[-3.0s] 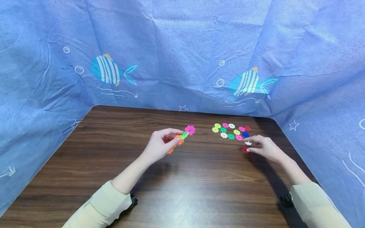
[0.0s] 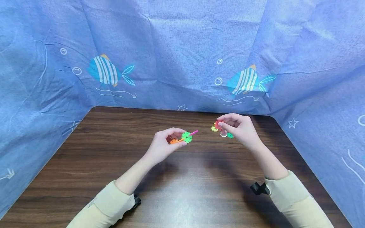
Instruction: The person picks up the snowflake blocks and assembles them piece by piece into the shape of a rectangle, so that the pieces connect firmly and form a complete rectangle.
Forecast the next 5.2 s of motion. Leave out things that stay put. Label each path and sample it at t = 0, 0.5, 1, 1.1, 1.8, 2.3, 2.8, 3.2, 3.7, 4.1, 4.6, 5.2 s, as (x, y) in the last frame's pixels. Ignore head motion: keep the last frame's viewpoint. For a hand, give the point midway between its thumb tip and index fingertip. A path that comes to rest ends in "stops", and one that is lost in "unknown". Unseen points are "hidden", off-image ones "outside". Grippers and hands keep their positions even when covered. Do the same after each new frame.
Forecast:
chain of orange, green and pink snowflake blocks: (184, 139) (185, 140) (187, 141) (186, 141) (184, 140) (183, 140) (183, 141) (183, 140) (182, 140) (183, 139) (184, 139) (178, 148)
red snowflake block: (218, 124) (207, 128) (202, 133) (200, 135) (198, 136) (199, 135) (200, 135) (200, 136) (201, 136) (201, 136) (198, 135) (185, 126)
left hand: (186, 139) (189, 140) (191, 141) (192, 141) (192, 142) (190, 141) (191, 141) (191, 140) (191, 141) (192, 141) (192, 140) (181, 133)
right hand: (219, 123) (208, 126) (202, 132) (200, 133) (199, 134) (200, 133) (201, 134) (200, 134) (201, 135) (202, 134) (202, 133) (225, 128)

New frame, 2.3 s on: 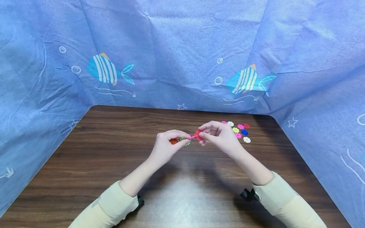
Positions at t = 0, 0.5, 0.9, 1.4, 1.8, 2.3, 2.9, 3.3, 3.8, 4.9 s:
chain of orange, green and pink snowflake blocks: (182, 139) (183, 140) (183, 139) (182, 139) (183, 139) (184, 138) (178, 147) (177, 148) stops
red snowflake block: (199, 135) (200, 135) (200, 135) (201, 135) (201, 136) (198, 134) (185, 125) (179, 125) (177, 125) (180, 128)
left hand: (190, 140) (191, 140) (191, 140) (191, 141) (192, 140) (191, 139) (181, 132) (179, 130) (177, 128) (180, 132)
right hand: (200, 133) (201, 134) (200, 134) (201, 134) (202, 134) (202, 132) (225, 127) (237, 128) (246, 132) (249, 142)

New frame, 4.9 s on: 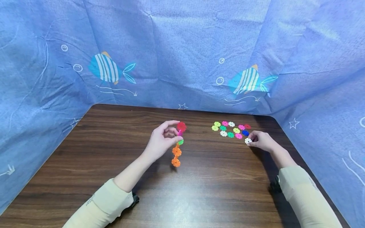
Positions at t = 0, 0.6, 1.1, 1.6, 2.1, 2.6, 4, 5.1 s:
chain of orange, green and pink snowflake blocks: (177, 150) (178, 149) (178, 149) (178, 145) (182, 145) (183, 146) (184, 143) (182, 147)
white snowflake block: (249, 141) (247, 135) (242, 125) (229, 119) (214, 118) (201, 124) (194, 131) (191, 133)
left hand: (181, 131) (181, 133) (181, 132) (182, 130) (185, 125) (188, 127) (186, 129) (184, 130)
right hand: (250, 143) (249, 136) (243, 125) (231, 119) (215, 118) (201, 122) (195, 128) (208, 128)

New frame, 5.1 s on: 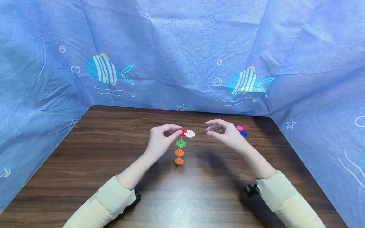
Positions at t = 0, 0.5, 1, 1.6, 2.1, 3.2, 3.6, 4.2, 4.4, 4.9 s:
white snowflake block: (189, 134) (185, 130) (183, 130) (185, 130) (185, 130) (183, 130) (184, 131) (187, 131) stops
grayish-white snowflake block: (222, 134) (222, 134) (222, 134) (222, 134) (223, 135) (221, 127) (215, 125) (205, 127) (202, 129) (197, 132)
right hand: (207, 129) (220, 132) (227, 133) (223, 135) (223, 137) (219, 126) (214, 124) (205, 125) (202, 127) (196, 131)

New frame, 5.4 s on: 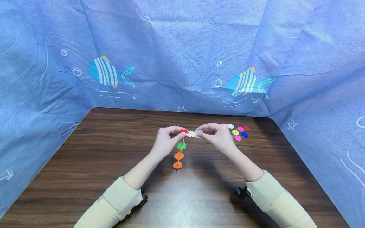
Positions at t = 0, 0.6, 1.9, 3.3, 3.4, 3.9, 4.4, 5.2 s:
red snowflake block: (184, 132) (184, 133) (176, 131) (176, 131) (176, 131) (177, 132) stops
white snowflake block: (191, 134) (191, 135) (183, 132) (184, 133) (184, 133) (184, 133) stops
grayish-white snowflake block: (197, 134) (198, 135) (190, 131) (190, 131) (190, 131) (192, 132) stops
teal green snowflake block: (230, 136) (230, 136) hidden (232, 135) (232, 134) (233, 130) (224, 126) (212, 128)
left hand: (187, 134) (187, 135) (179, 133) (179, 134) (180, 134) (180, 134) (181, 134) (183, 133)
right hand: (197, 133) (197, 134) (225, 131) (229, 137) (230, 135) (231, 130) (225, 126) (213, 125)

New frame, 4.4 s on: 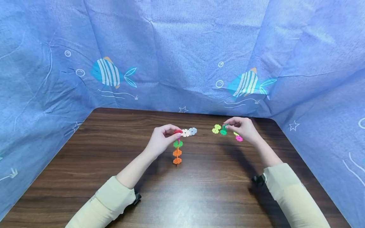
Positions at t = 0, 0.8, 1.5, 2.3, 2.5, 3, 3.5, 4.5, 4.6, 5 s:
white snowflake block: (186, 133) (188, 133) (189, 134) (190, 139) (190, 139) (190, 141) (188, 139) (183, 137) stops
grayish-white snowflake block: (193, 131) (195, 132) (197, 133) (195, 137) (195, 137) (195, 138) (195, 138) (190, 136) stops
teal green snowflake block: (225, 126) (213, 128) (205, 133) (203, 137) (203, 137) (202, 139) (203, 138) (198, 136) stops
left hand: (182, 134) (184, 133) (186, 135) (192, 136) (192, 136) (192, 138) (192, 139) (187, 138) stops
right hand: (226, 126) (214, 125) (206, 131) (203, 134) (203, 135) (202, 136) (203, 135) (233, 127) (235, 127) (242, 131)

